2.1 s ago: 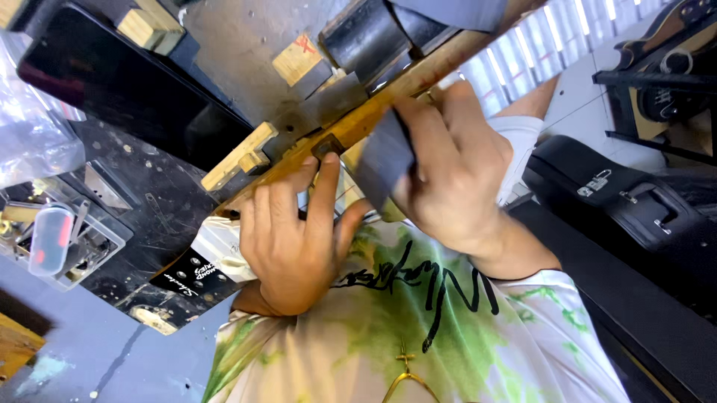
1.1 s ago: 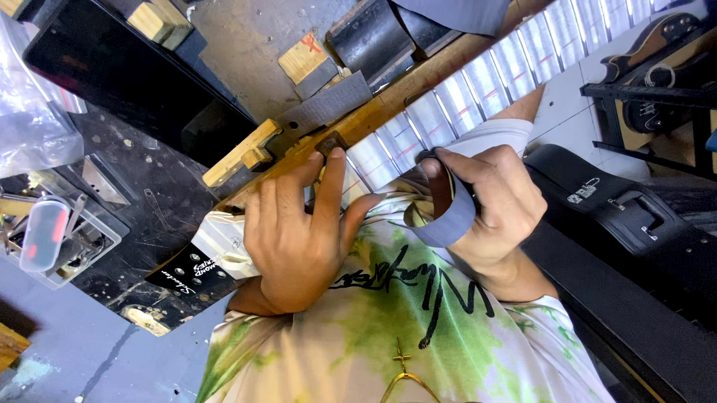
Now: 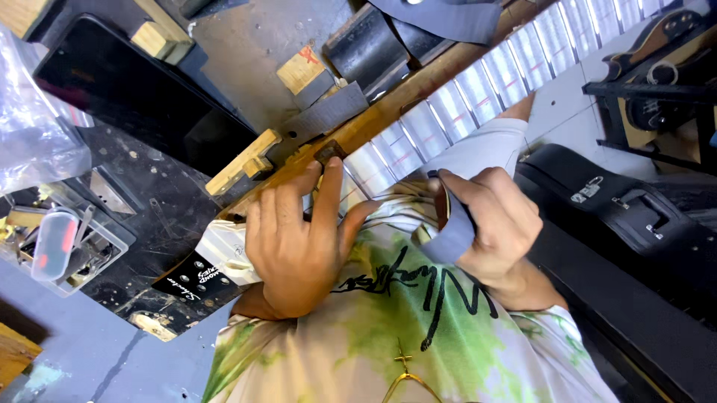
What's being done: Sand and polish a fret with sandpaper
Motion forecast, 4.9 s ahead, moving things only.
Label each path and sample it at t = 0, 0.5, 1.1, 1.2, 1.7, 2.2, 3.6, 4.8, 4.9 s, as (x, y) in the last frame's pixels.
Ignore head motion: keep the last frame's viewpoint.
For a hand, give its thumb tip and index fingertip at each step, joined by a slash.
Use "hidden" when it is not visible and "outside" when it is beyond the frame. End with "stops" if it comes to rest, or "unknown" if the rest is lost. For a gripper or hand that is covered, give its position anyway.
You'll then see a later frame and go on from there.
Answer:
grey sandpaper strip with yellowish backing: (451, 229) (433, 218) (413, 202) (374, 164) (417, 189) (437, 211) (478, 270) (502, 259) (467, 272)
left hand: (376, 207)/(336, 163) (377, 208)/(333, 162) (377, 208)/(334, 163) (366, 212)/(337, 157) (371, 207)/(335, 159) (379, 203)/(338, 162) (452, 276)/(439, 235) (412, 235)/(429, 232) (409, 234)/(428, 227)
right hand: (428, 188)/(441, 175) (415, 174)/(432, 166) (417, 216)/(416, 148) (407, 125)/(395, 114) (411, 155)/(417, 129) (424, 157)/(430, 156) (444, 238)/(450, 232) (468, 246)/(450, 234) (429, 253)/(437, 233)

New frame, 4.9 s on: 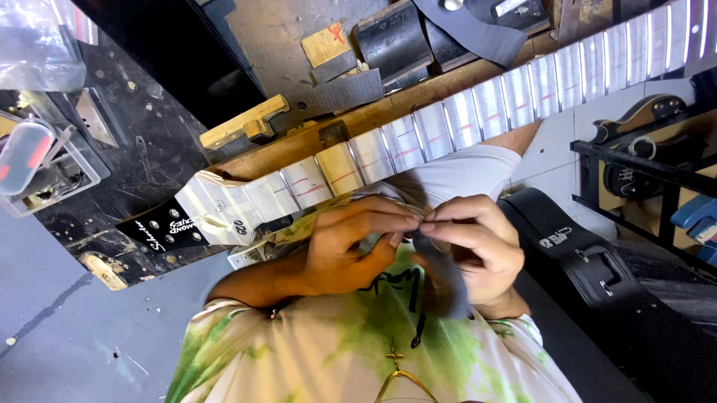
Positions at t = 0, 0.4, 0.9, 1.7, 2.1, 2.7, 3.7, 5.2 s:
grey sandpaper strip with yellowish backing: (444, 274) (429, 267) (480, 252) (450, 217) (437, 201) (430, 191) (431, 193) (416, 163)
left hand: (398, 227)/(418, 224) (403, 239)/(417, 225) (419, 244)/(413, 225) (410, 208)/(414, 175) (404, 208)/(411, 160) (397, 218)/(399, 181) (395, 218)/(404, 177) (387, 218)/(384, 162)
right hand: (412, 250)/(423, 233) (412, 241)/(418, 238) (454, 242)/(467, 216) (412, 168)/(420, 167) (414, 140)/(430, 155) (416, 133)/(436, 149) (419, 152)/(447, 172) (407, 113)/(448, 148)

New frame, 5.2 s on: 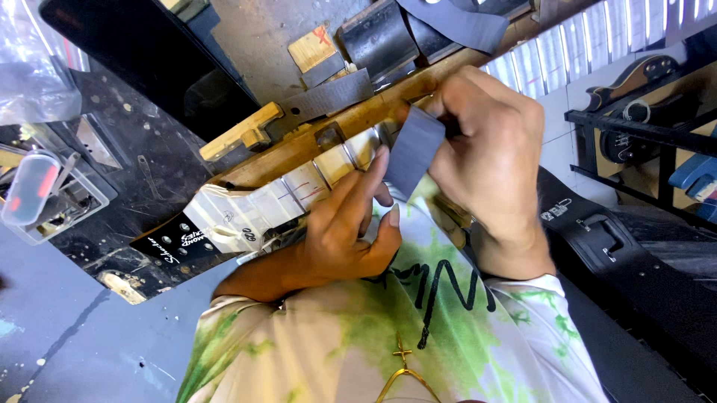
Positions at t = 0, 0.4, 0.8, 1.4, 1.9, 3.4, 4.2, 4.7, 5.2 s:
grey sandpaper strip with yellowish backing: (413, 151) (458, 217) (445, 228) (418, 212) (448, 250) (396, 157) (401, 139) (397, 142) (408, 197)
left hand: (390, 208)/(382, 154) (413, 226)/(422, 193) (431, 234)/(427, 225) (387, 211)/(382, 215) (419, 279)/(417, 276) (352, 191)/(357, 182) (359, 174)/(358, 168) (359, 173)/(355, 159) (369, 207)/(375, 199)
right hand: (400, 102)/(444, 134) (468, 216)/(470, 219) (457, 242)/(451, 231) (439, 253)/(439, 189) (466, 246)/(438, 196) (412, 129)/(470, 128) (399, 123)/(469, 115) (398, 137)/(470, 117) (425, 194)/(479, 181)

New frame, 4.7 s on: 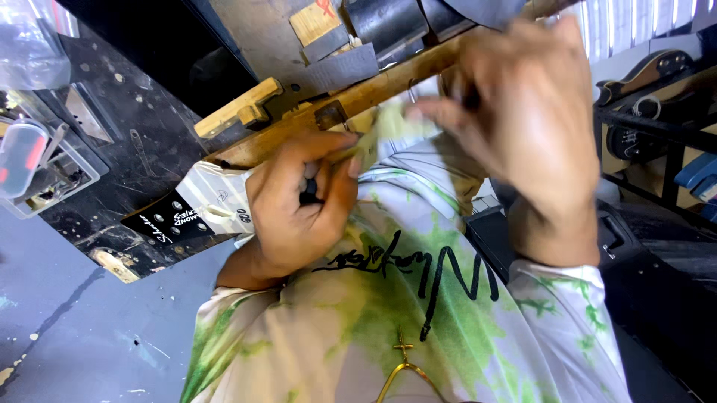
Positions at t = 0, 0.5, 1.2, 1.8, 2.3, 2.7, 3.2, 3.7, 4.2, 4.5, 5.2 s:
grey sandpaper strip with yellowish backing: (394, 127) (404, 185) (434, 218) (423, 223) (450, 219) (452, 243) (453, 228) (437, 241) (429, 224) (431, 220) (450, 209)
left hand: (352, 158)/(348, 143) (362, 194)/(369, 187) (395, 233)/(405, 224) (395, 239)/(398, 221) (394, 238)/(398, 228) (383, 226)/(403, 230) (365, 247)/(391, 251) (414, 250)/(435, 237) (419, 237)/(419, 248) (408, 236)/(417, 239) (433, 249)/(435, 232)
right hand: (396, 122)/(473, 103) (422, 183)/(479, 171) (449, 220)/(493, 210) (431, 332)/(439, 302) (415, 232)/(415, 214) (427, 239)/(434, 224) (446, 225)/(442, 204) (438, 242)/(443, 223) (424, 232)/(441, 220) (441, 233)/(453, 216) (439, 228)/(458, 223)

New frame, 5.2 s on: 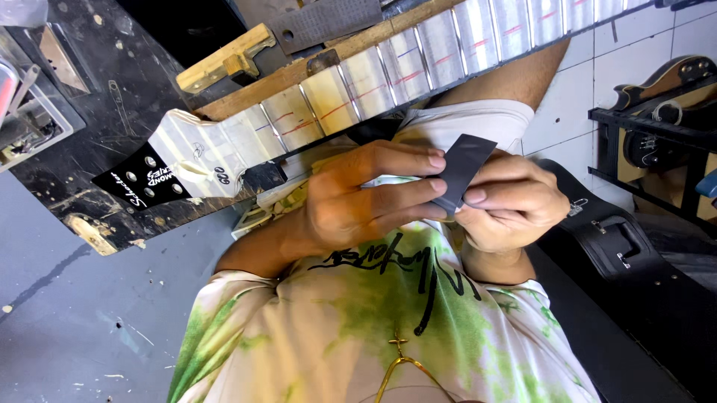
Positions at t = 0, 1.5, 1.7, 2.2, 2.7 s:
grey sandpaper strip with yellowish backing: (462, 171) (440, 185) (432, 185) (445, 200) (502, 147)
left hand: (440, 213)/(444, 189) (433, 210)/(424, 181) (412, 215)/(419, 182) (396, 218)/(398, 196) (421, 225)/(431, 210)
right hand: (447, 199)/(470, 194) (470, 268)/(445, 203) (447, 275)/(433, 204) (476, 164)/(471, 157) (395, 231)/(431, 165)

